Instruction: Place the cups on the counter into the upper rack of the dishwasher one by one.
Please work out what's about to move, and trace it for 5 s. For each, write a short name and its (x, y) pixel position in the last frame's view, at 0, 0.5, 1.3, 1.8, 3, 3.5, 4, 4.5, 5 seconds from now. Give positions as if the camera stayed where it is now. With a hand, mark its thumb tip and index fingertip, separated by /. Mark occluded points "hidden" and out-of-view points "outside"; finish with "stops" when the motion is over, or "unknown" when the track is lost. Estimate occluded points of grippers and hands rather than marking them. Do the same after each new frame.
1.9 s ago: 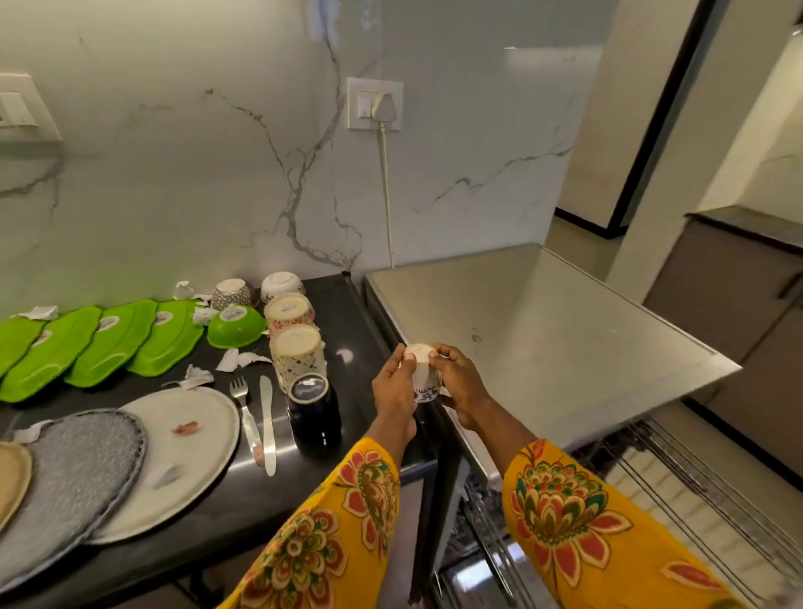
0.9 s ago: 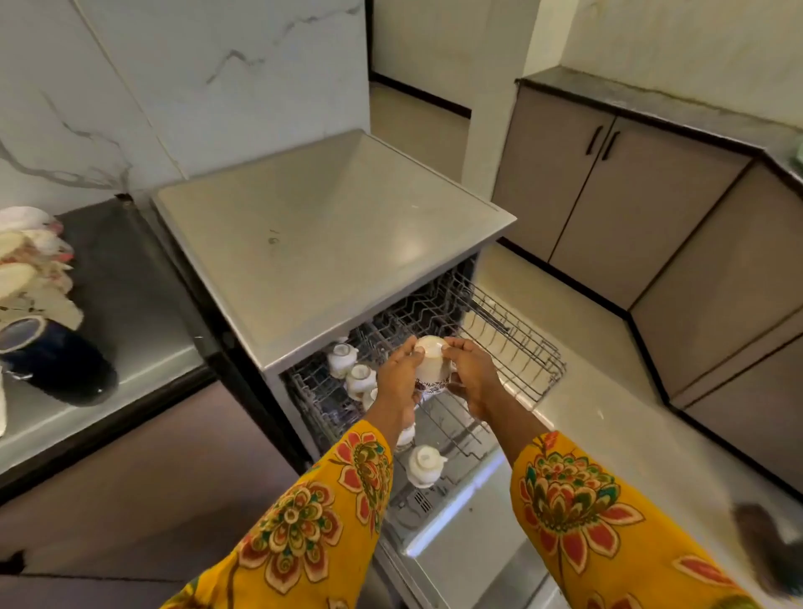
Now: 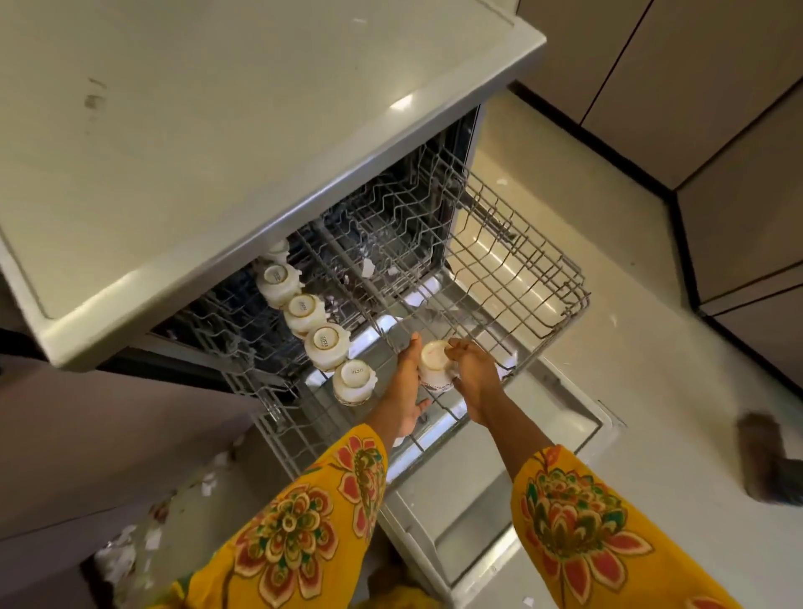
dark blue mug: outside outside outside outside outside outside outside outside (12, 389)
left hand: (414, 335)/(426, 345) (414, 347)/(428, 361) (376, 343)/(397, 354) (224, 372)/(275, 358) outside outside outside outside outside
right hand: (444, 352)/(441, 344) (446, 363)/(443, 355) (439, 352)/(436, 347) (311, 375)/(315, 376) outside outside outside outside outside

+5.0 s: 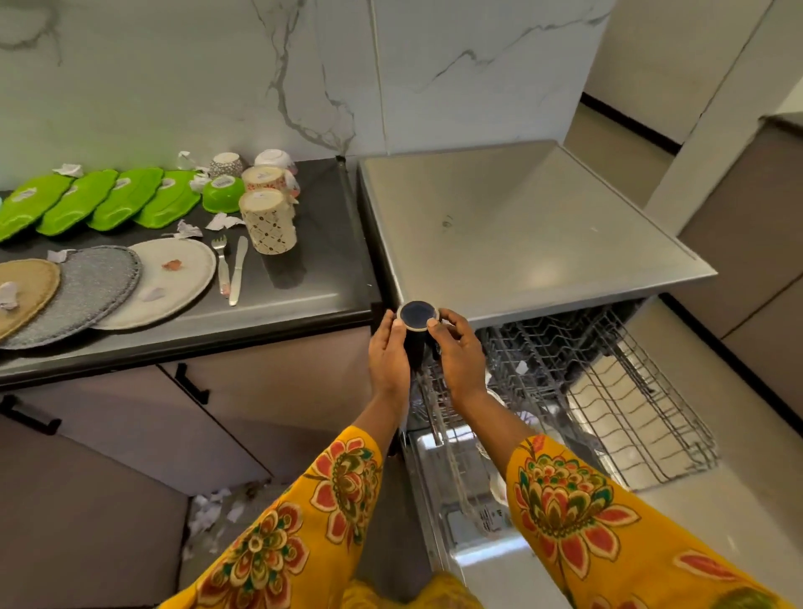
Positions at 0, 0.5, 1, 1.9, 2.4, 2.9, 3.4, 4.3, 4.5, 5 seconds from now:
dark blue mug: (417, 330) (540, 373) (568, 400) (549, 420) (546, 426) (545, 427) (549, 423) (549, 423) (549, 423) hidden
left hand: (399, 324)/(393, 313) (531, 367)/(538, 356) (560, 393)/(560, 381) (540, 416)/(534, 411) (536, 421)/(531, 416) (533, 423)/(530, 419) (525, 415)/(526, 411) (352, 330)/(377, 335) (299, 302)/(321, 302) (234, 268)/(259, 271)
right hand: (432, 322)/(435, 312) (558, 365)/(556, 357) (587, 390)/(580, 387) (564, 404)/(561, 404) (560, 415)/(556, 409) (564, 413)/(559, 408) (574, 398)/(563, 411) (375, 318)/(366, 358) (333, 290)/(322, 316) (277, 254)/(281, 272)

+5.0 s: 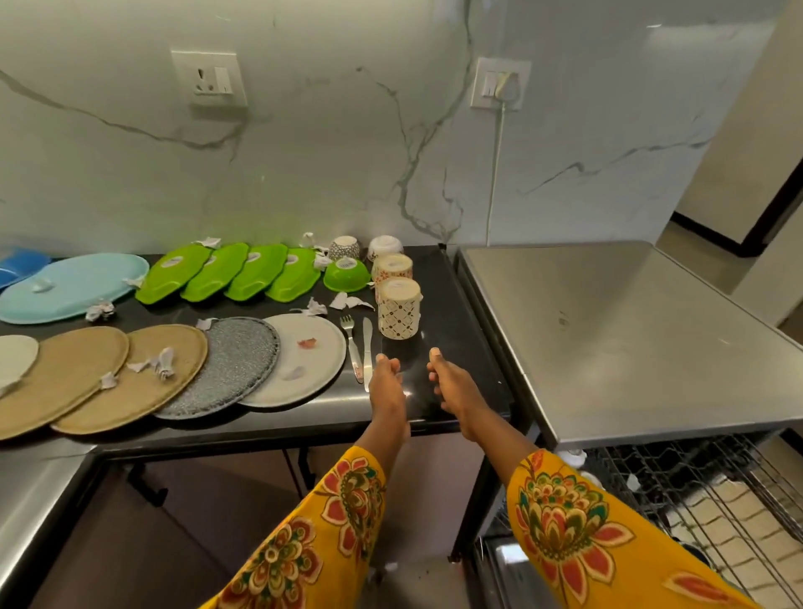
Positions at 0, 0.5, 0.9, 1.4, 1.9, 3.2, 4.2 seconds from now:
cream mug with black lattice pattern: (399, 308) (399, 308) (395, 312) (400, 314) (434, 346) (658, 488) (697, 499)
left hand: (384, 358)/(399, 360) (381, 325)/(387, 326) (376, 299)/(384, 303) (390, 298)/(394, 302) (421, 331)/(430, 333) (652, 481)/(649, 483) (687, 498)/(693, 497)
right hand: (433, 349)/(423, 364) (427, 312)/(420, 324) (412, 288)/(407, 297) (414, 286)/(403, 299) (452, 323)/(437, 331) (689, 470)/(666, 482) (718, 491)/(700, 502)

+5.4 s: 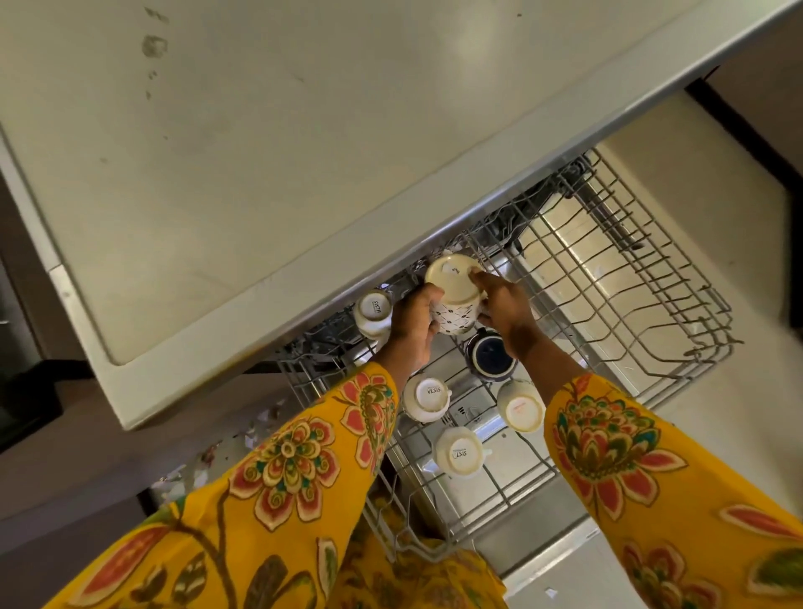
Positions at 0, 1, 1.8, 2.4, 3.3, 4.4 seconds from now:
cream mug with black lattice pattern: (454, 291) (450, 311) (445, 315) (447, 323) stops
left hand: (442, 297)/(445, 293) (434, 315)/(429, 306) (408, 313)/(415, 315) (386, 353)/(389, 348) outside outside
right hand: (473, 271)/(465, 276) (463, 292)/(458, 280) (472, 288)/(468, 295) (426, 348)/(428, 355) outside outside

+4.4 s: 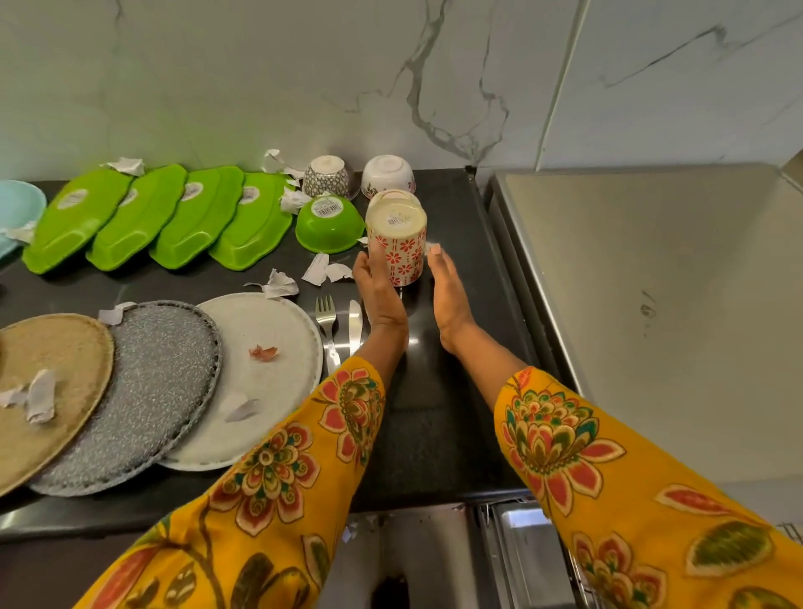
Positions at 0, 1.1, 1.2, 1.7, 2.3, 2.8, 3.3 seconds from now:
cream mug with red flowers: (397, 242) (473, 317) (497, 336) (690, 482) outside (736, 595) (684, 496)
left hand: (383, 239)/(377, 243) (481, 322)/(450, 303) (513, 350)/(473, 323) (758, 553)/(688, 479) outside outside/(774, 606) (691, 489)/(677, 485)
right hand: (431, 247)/(434, 245) (522, 317)/(503, 311) (560, 343)/(540, 338) outside outside outside (758, 506)/(727, 492)

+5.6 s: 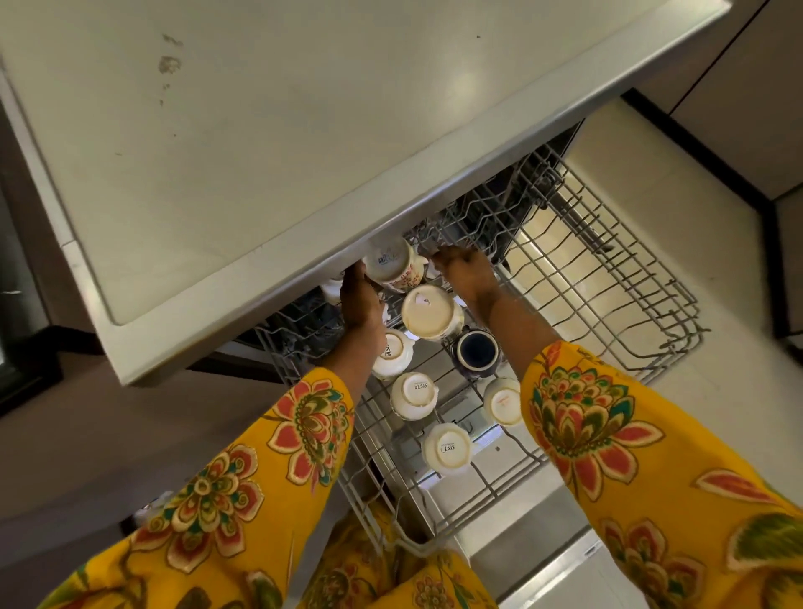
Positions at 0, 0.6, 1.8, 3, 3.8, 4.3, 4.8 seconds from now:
white floral bowl with brown-ringed base: outside outside outside outside outside outside (119, 308)
left hand: (357, 263)/(367, 262) (324, 349)/(359, 353) outside outside outside outside outside/(19, 323)
right hand: (434, 254)/(424, 256) (403, 358)/(397, 363) outside outside outside outside (52, 392)/(169, 244)

